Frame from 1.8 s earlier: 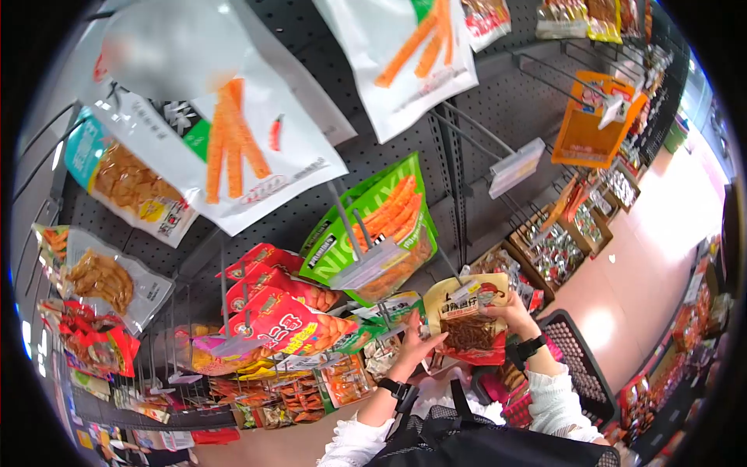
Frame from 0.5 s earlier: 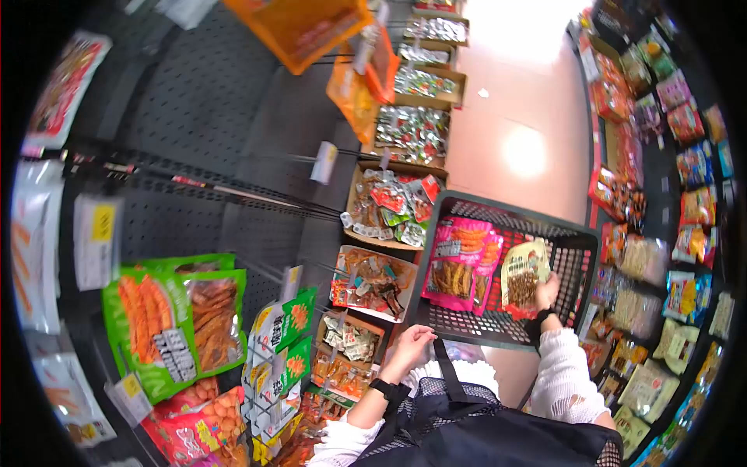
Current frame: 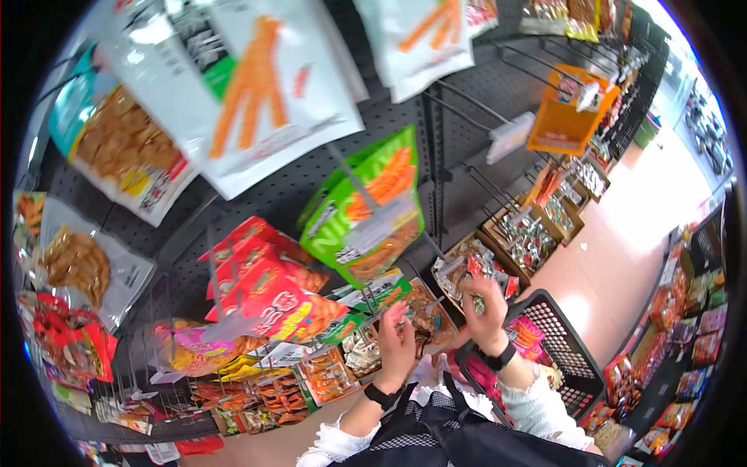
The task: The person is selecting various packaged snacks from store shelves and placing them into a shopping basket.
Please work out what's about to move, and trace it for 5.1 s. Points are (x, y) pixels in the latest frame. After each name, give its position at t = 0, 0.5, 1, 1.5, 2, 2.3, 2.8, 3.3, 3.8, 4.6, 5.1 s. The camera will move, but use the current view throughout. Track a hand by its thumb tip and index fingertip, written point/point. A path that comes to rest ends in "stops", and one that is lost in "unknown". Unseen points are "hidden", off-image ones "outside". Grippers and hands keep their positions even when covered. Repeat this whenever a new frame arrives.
bunch of green Niqiuyu snack bags: (368, 212) (384, 208) (411, 254) (436, 306) (486, 353) (543, 364) (508, 344) (517, 356) stops
pair of red peanut bags: (274, 298) (274, 298) (274, 298) (274, 298) (274, 298) (274, 298) (274, 298) (274, 292) (283, 286) (261, 364) (319, 388)
left hand: (414, 321)/(407, 303) (381, 282)/(310, 260) (413, 312)/(365, 263) (424, 358)/(371, 319) (479, 387)/(470, 357) (485, 412)/(484, 384) (428, 381)/(421, 365) (320, 325)/(240, 302) (312, 326)/(279, 284) (295, 397)/(278, 346) (339, 415)/(317, 368)
right hand: (461, 281)/(472, 259) (405, 230)/(420, 183) (440, 277)/(447, 243) (471, 351)/(492, 262) (524, 373)/(530, 344) (552, 366)/(557, 356) (533, 345)/(543, 351) (351, 313)/(352, 260) (310, 276)/(299, 257) (277, 384)/(298, 320) (332, 402)/(366, 343)

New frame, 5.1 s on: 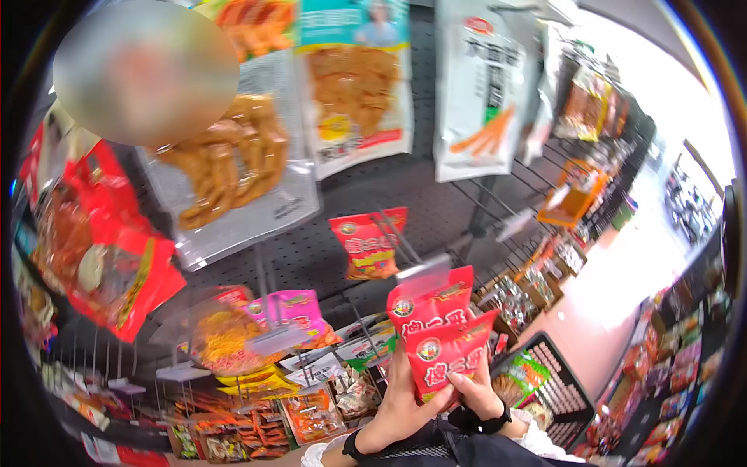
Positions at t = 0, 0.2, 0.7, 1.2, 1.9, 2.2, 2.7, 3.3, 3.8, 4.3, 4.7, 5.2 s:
pair of red peanut bags: (444, 344) (464, 350) (535, 381) (513, 360) (529, 353) stops
single red peanut bag: (370, 243) (370, 243) (370, 243) (370, 243) (358, 243) (378, 268) (405, 314) (505, 365) (511, 373) (506, 361) stops
green and white konjac snack bag: (409, 313) (409, 313) (409, 313) (409, 313) (409, 313) (409, 313) (409, 313) (409, 313) (409, 313) (409, 313) (409, 313) (422, 323)
left hand: (444, 382)/(422, 341) (468, 379)/(460, 350) (528, 389)/(518, 369) (472, 356)/(469, 348) (362, 279)/(334, 269) (378, 315)/(358, 294) (405, 369)/(383, 344) (490, 375)/(490, 367) (496, 383)/(493, 372) (424, 363)/(418, 359) (414, 349)/(389, 339) (414, 356)/(399, 338)
right hand: (443, 365)/(463, 313) (473, 360)/(484, 332) (543, 373)/(542, 372) (528, 353)/(533, 356) (371, 273)/(380, 238) (394, 295)/(396, 277) (433, 347)/(434, 315) (529, 368)/(530, 365) (516, 365)/(539, 356) (505, 356)/(519, 337) (431, 311)/(439, 282) (437, 311)/(435, 314)

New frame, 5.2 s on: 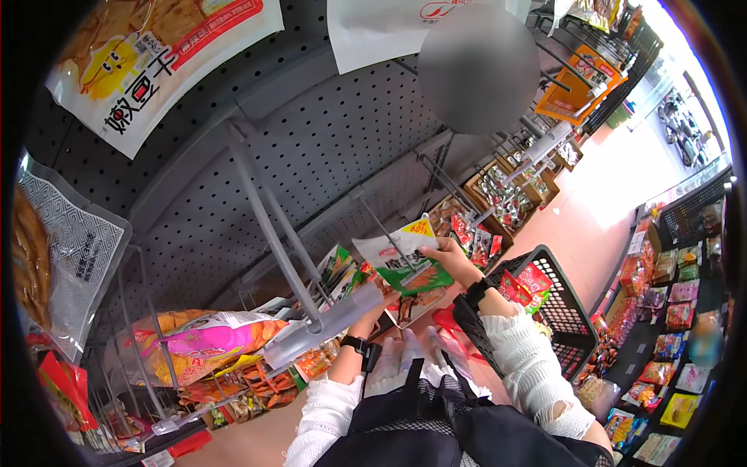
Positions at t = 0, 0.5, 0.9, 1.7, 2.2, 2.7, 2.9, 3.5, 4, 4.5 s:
green and white konjac snack bag: (404, 259) (418, 297) (436, 324) (553, 341) (530, 343) (541, 338) stops
bunch of green and white konjac snack bags: (336, 274) (336, 274) (336, 274) (336, 274) (336, 274) (336, 274) (335, 290) (356, 324) (372, 352) (436, 354)
left hand: (398, 296)/(379, 274) (418, 328)/(406, 302) (436, 354)/(424, 336) (532, 384)/(540, 360) (436, 344)/(422, 332) (343, 317)/(319, 303) (342, 315)/(317, 300) (359, 336)/(351, 319) (335, 298)/(329, 283) (341, 303)/(337, 293)
right hand: (421, 249)/(419, 250) (437, 268)/(430, 270) (459, 312)/(457, 285) (569, 346)/(569, 344) (562, 329)/(571, 324) (364, 305)/(371, 258) (354, 299)/(361, 257) (368, 322)/(370, 314) (387, 344)/(388, 341) (447, 349)/(446, 334)

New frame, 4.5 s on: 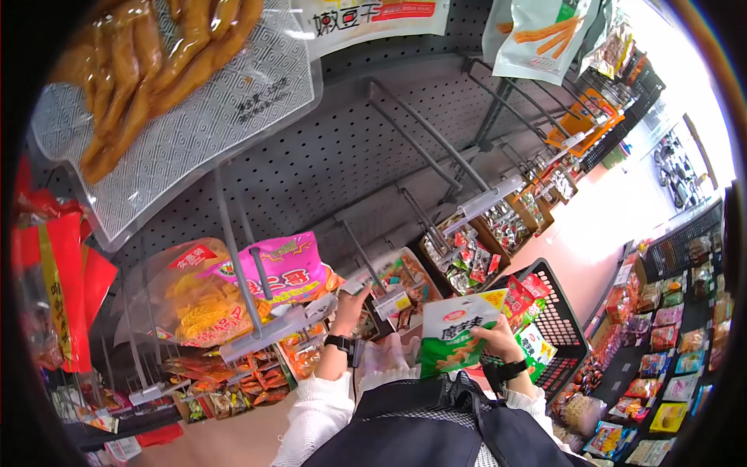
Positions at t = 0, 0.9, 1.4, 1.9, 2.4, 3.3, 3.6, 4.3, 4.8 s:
bunch of green and white konjac snack bags: (460, 334) (532, 353) (535, 359) (530, 347) stops
bunch of white spicy strip bags: (307, 305) (307, 305) (307, 305) (307, 305) (307, 305) (329, 328) (353, 354) (490, 353) (541, 354)
left hand: (370, 285)/(365, 277) (536, 336)/(530, 324) (537, 372)/(533, 355) (496, 344)/(493, 340) (328, 330)/(302, 316) (324, 347)/(301, 308) (349, 370)/(340, 344) (507, 361)/(497, 340) (531, 369)/(528, 354)
right hand: (469, 330)/(468, 317) (550, 349)/(550, 343) (548, 355)/(544, 353) (551, 345)/(561, 337) (359, 336)/(357, 298) (338, 326)/(336, 320) (358, 340)/(357, 335) (508, 381)/(513, 357) (547, 360)/(549, 356)

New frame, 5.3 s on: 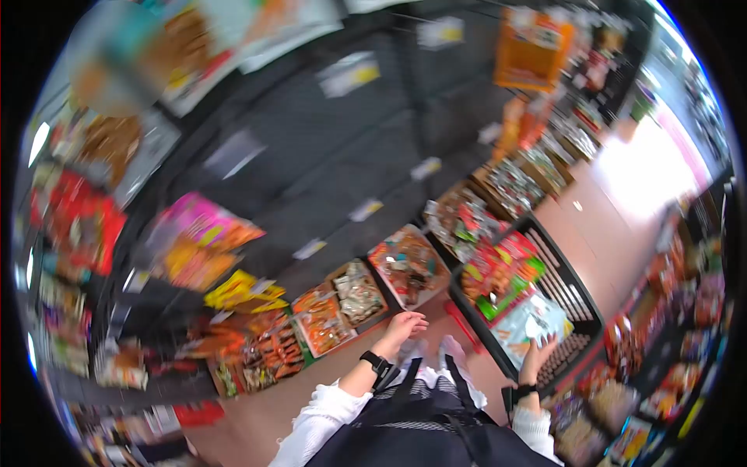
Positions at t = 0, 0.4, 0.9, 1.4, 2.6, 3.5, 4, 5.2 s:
bunch of yellow snack packs: (245, 293) (245, 293) (249, 286) (260, 306) (435, 351) (531, 332) (527, 338) (527, 338)
pink peanut bag: (210, 224) (210, 224) (210, 224) (210, 224) (210, 224) (210, 224) (210, 224) (209, 255)
clear rice cracker bags: (189, 259) (189, 259) (189, 259) (189, 259) (189, 259) (189, 259) (189, 259) (203, 240)
left hand: (417, 315)/(423, 314) (297, 308)/(290, 306) (246, 305)/(236, 290) (260, 322)/(255, 301) (381, 345)/(387, 343) (456, 322)/(462, 318) (214, 284)/(198, 278) (181, 244)/(178, 240)
right hand: (534, 343)/(555, 335) (358, 336)/(358, 313) (255, 291)/(261, 263) (256, 298)/(260, 297) (452, 378)/(457, 368) (539, 344)/(551, 336) (262, 253)/(263, 203) (225, 290)/(231, 253)

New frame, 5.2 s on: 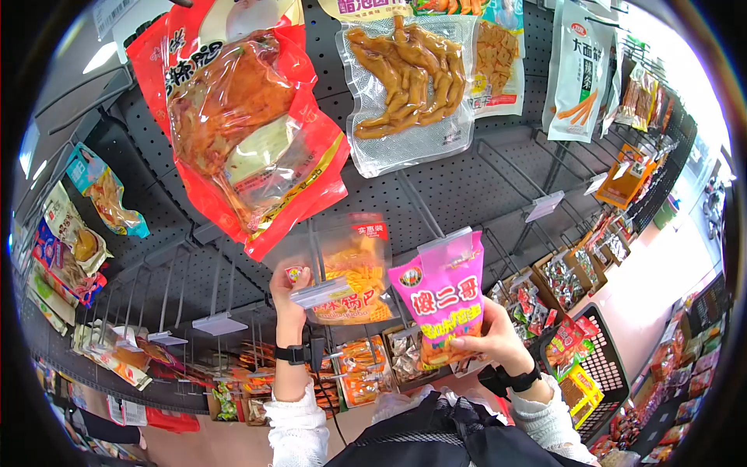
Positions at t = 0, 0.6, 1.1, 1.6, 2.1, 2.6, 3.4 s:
pink peanut bag: (442, 300) (425, 337) (443, 354) (539, 366) (617, 372) (599, 383) (604, 385)
clear rice cracker bags: (338, 271) (343, 332) (364, 341) (502, 355) (604, 359) (584, 377) (593, 374)
left hand: (308, 268)/(301, 261) (303, 312)/(307, 316) (319, 338)/(322, 340) (484, 344)/(483, 352) (609, 342)/(607, 344) (586, 359)/(580, 354) (576, 359)/(579, 343)
right hand: (452, 344)/(451, 301) (433, 373)/(407, 311) (448, 388)/(426, 344) (545, 390)/(536, 363) (618, 381)/(611, 374) (598, 386)/(593, 385) (605, 400)/(617, 399)

